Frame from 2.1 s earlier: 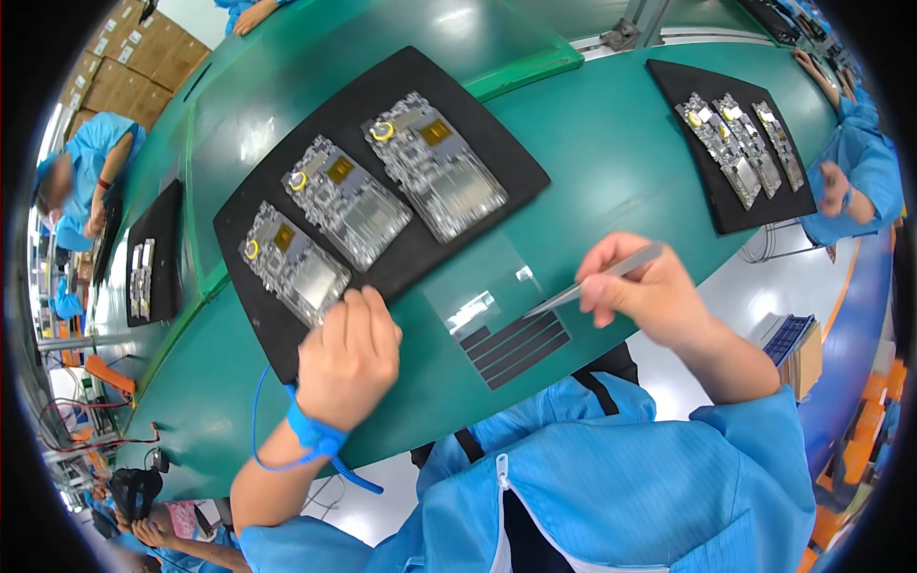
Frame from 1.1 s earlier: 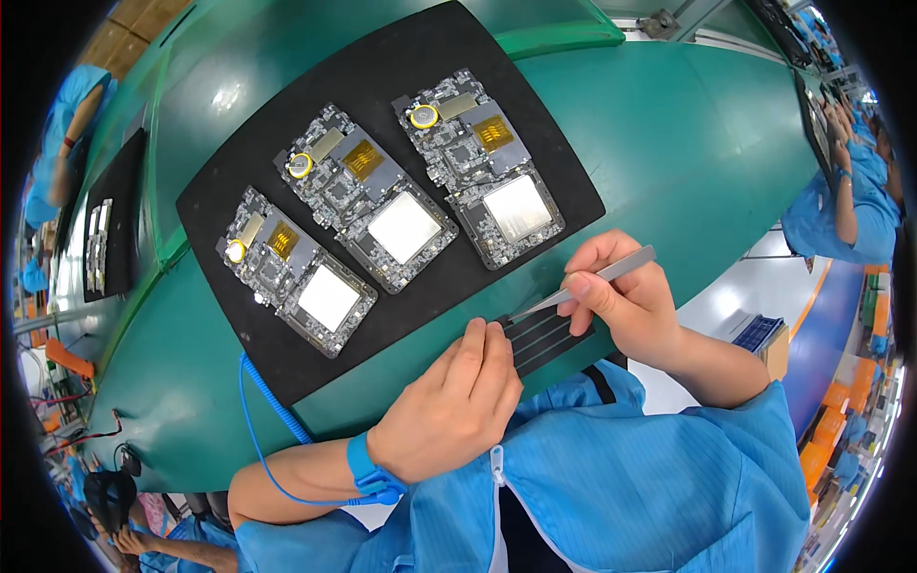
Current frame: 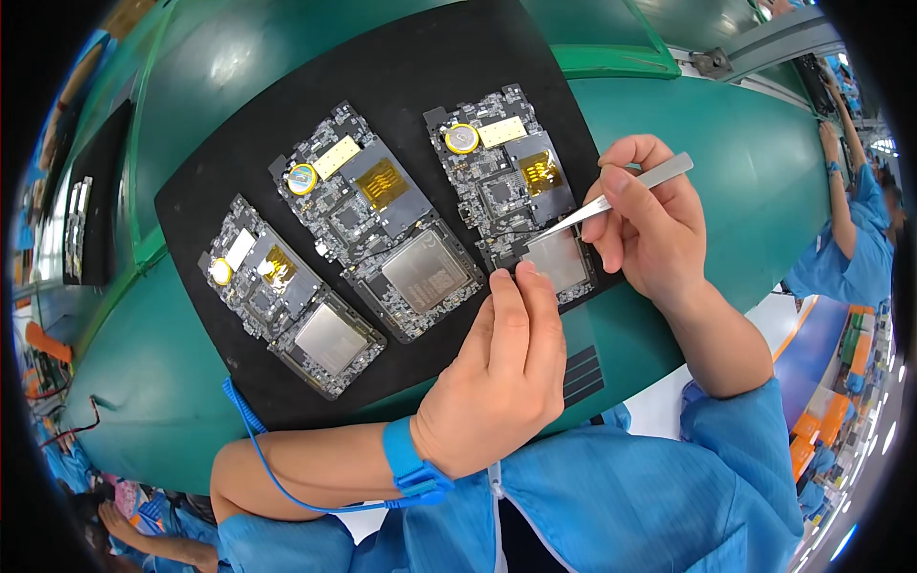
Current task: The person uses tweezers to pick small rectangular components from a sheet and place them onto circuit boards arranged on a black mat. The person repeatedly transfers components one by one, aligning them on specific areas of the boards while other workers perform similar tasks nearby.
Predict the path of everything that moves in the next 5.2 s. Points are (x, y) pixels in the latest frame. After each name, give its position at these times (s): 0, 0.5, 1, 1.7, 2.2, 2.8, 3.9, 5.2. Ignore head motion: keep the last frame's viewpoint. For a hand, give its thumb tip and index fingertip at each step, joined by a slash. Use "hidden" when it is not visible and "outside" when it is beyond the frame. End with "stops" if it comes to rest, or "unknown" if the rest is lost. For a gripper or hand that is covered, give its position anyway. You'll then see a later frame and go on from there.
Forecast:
metal tweezers: (613, 198) (615, 199) (630, 257) (616, 262) (632, 353) (607, 352) (498, 195) (509, 251)
small black rectangular pad: hidden hidden hidden hidden hidden (510, 373) (404, 257) hidden
left hand: (530, 338)/(535, 287) (530, 336)/(536, 287) (524, 328)/(536, 289) (531, 358)/(536, 301) (533, 436)/(522, 399) (539, 433)/(517, 395) (474, 358)/(428, 297) (465, 360)/(442, 308)
right hand: (614, 172)/(603, 163) (615, 175)/(604, 163) (614, 236)/(622, 223) (596, 257)/(608, 231) (633, 349)/(639, 329) (609, 349)/(614, 330) (491, 170)/(493, 153) (488, 242)/(497, 213)

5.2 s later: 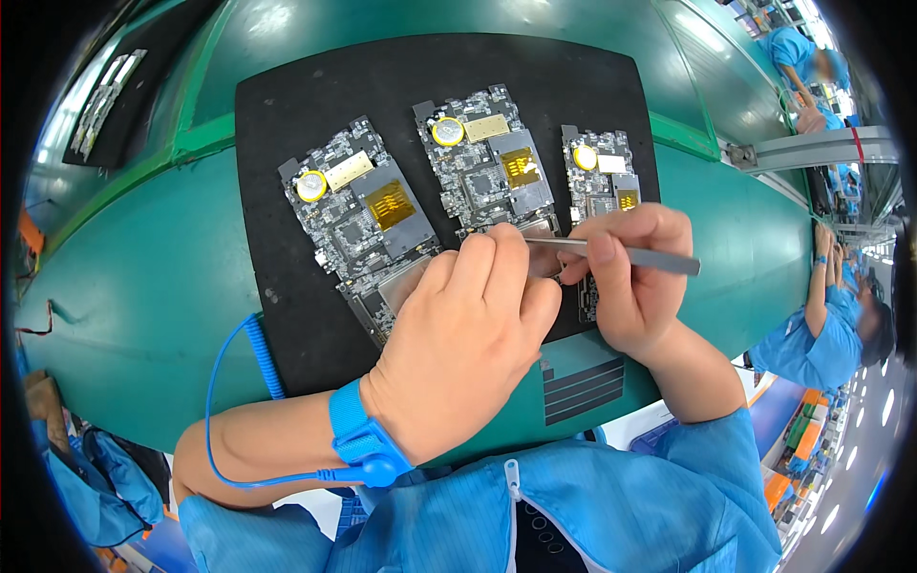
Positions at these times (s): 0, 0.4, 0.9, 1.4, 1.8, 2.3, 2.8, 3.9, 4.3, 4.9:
metal tweezers: (609, 254) (606, 250) (600, 265) (653, 270) (629, 365) (631, 367) (641, 331) (502, 251) stops
small black rectangular pad: hidden hidden hidden hidden hidden (550, 373) (540, 330) (404, 285) stops
left hand: (513, 351)/(519, 294) (513, 356)/(507, 294) (517, 340)/(505, 293) (523, 397)/(536, 340) (520, 432)/(531, 384) (520, 441)/(548, 394) (498, 427)/(515, 365) (468, 378)/(437, 324) (445, 365)/(431, 328) (450, 374)/(431, 327)
right hand: (594, 242)/(607, 222) (605, 245)/(609, 233) (572, 263)/(584, 253) (665, 259)/(676, 236) (632, 355)/(639, 341) (633, 361)/(642, 343) (669, 315)/(678, 298) (507, 231)/(514, 204) (506, 231)/(515, 210) (512, 233)/(521, 208)

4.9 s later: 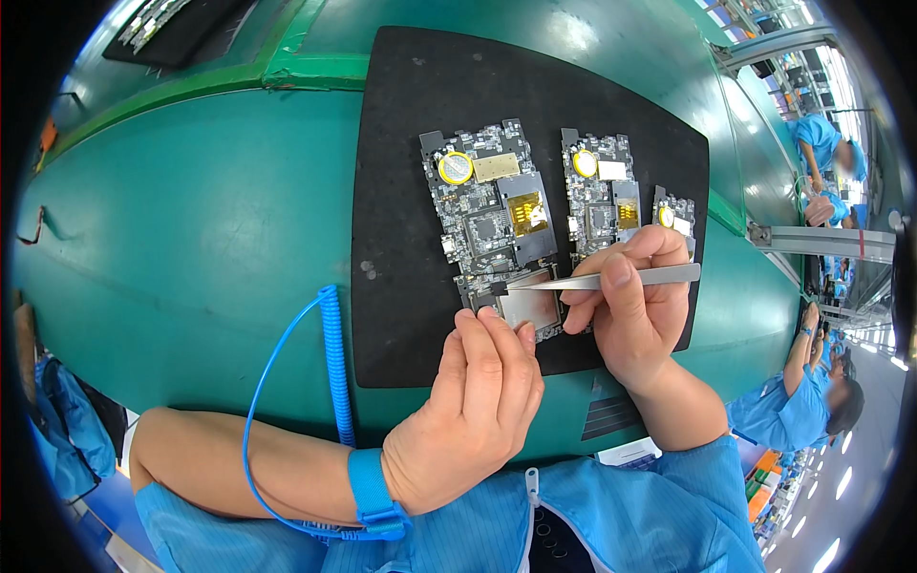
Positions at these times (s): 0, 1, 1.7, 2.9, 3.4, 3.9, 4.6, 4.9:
metal tweezers: (608, 279) (612, 288) (602, 292) (583, 344) (720, 297) (705, 268) (779, 305) (604, 339)
black mat with three circuit boards: (542, 218) (542, 218) (542, 218) (542, 218) (551, 219) (574, 221) (732, 304) (732, 304)
left hand: (514, 381)/(511, 333) (501, 354)/(516, 333) (499, 373)/(510, 328) (494, 374)/(506, 330) (363, 221)/(338, 217) (408, 153)/(382, 187) (425, 313)/(453, 299) (416, 374)/(478, 326)
right hand: (620, 265)/(626, 246) (611, 275)/(622, 258) (603, 288)/(616, 263) (555, 346)/(567, 348) (720, 269)/(703, 256) (691, 261)/(691, 250) (816, 303)/(783, 279) (630, 319)/(600, 328)

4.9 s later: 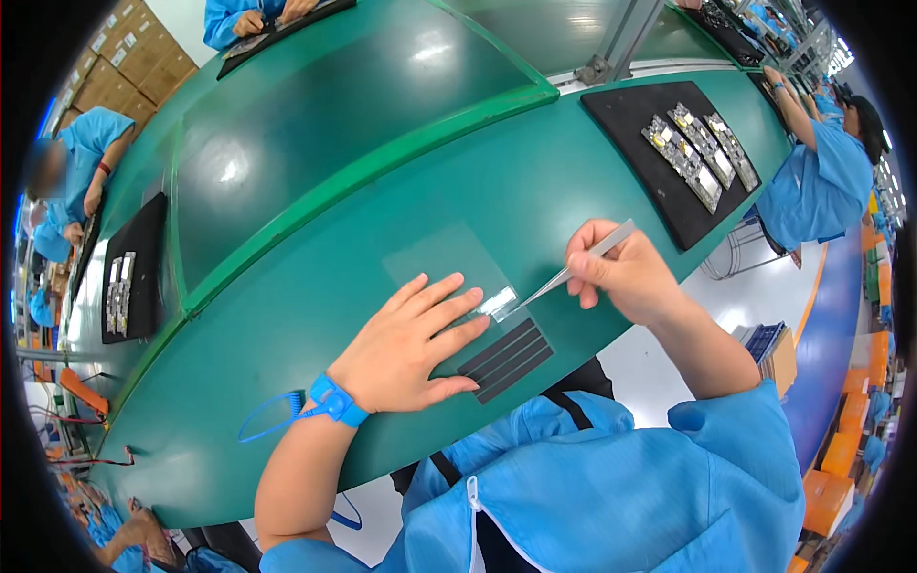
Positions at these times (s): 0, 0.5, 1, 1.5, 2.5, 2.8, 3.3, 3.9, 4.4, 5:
metal tweezers: (576, 266) (590, 283) (590, 284) (587, 283) (592, 282) (600, 247) (508, 144) (579, 119) (613, 93) (605, 128)
small black rectangular pad: hidden hidden hidden (527, 327) (530, 322) (537, 285) hidden hidden hidden hidden
left hand: (469, 386)/(485, 324) (503, 397)/(529, 352) (501, 400)/(528, 353) (499, 400)/(531, 352) (503, 400)/(517, 338) (503, 395)/(514, 339) (512, 364)/(519, 324) (590, 320)/(596, 280) (593, 294)/(593, 266) (603, 315)/(619, 275)
right hand: (577, 238)/(571, 262) (578, 274)/(585, 282) (576, 278)/(583, 283) (584, 263)/(574, 268) (587, 266)/(580, 267) (608, 221)/(595, 224) (523, 115)/(523, 123) (592, 111)/(573, 103) (592, 92)/(592, 106) (616, 109)/(611, 114)

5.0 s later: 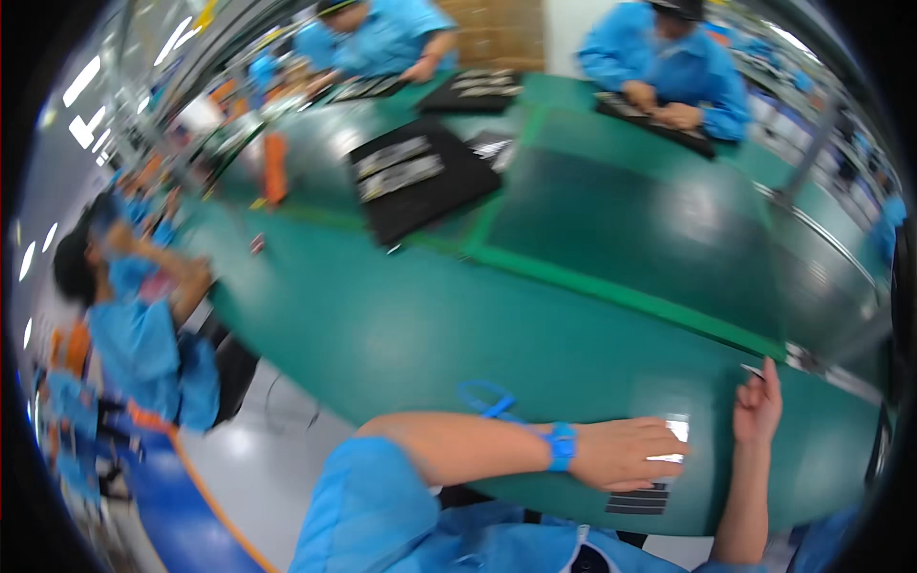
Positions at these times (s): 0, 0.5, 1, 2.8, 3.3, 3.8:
metal tweezers: (755, 372) (771, 385) (767, 383) (758, 386) (760, 386) hidden

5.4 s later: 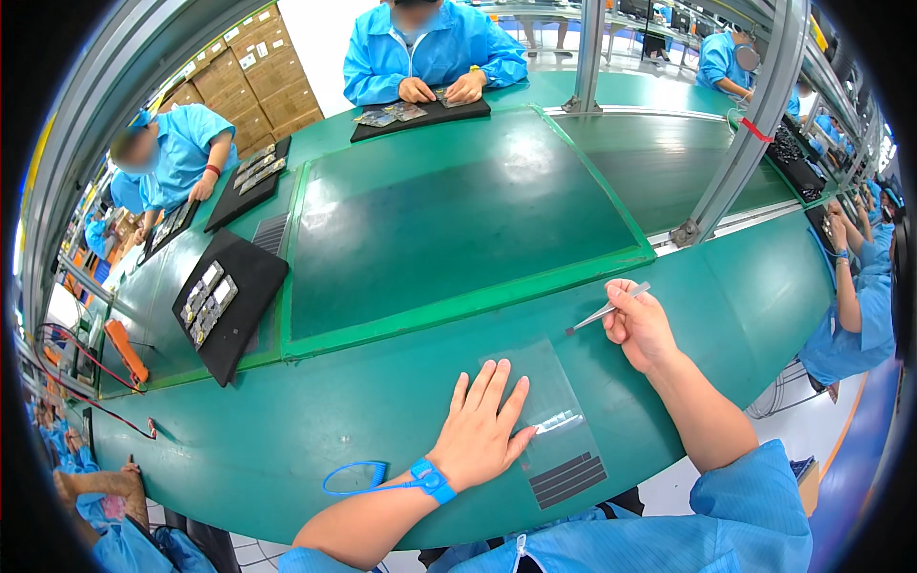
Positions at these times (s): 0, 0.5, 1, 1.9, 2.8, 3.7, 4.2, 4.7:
metal tweezers: (610, 307) (609, 306) (612, 305) (651, 263) (644, 259) (643, 265) (641, 273) (552, 298)
black mat with three circuit boards: (421, 113) (421, 113) (421, 113) (421, 113) (421, 113) (454, 199) (448, 311) (443, 337)
small black rectangular pad: (569, 331) (570, 330) (573, 328) hidden hidden hidden (609, 277) (505, 333)
right hand: (615, 286)/(610, 290) (615, 285)/(611, 289) (618, 284)/(613, 289) (659, 251)/(651, 247) (657, 249)/(646, 248) (656, 253)/(651, 260) (654, 255)/(648, 258) (552, 279)/(548, 281)

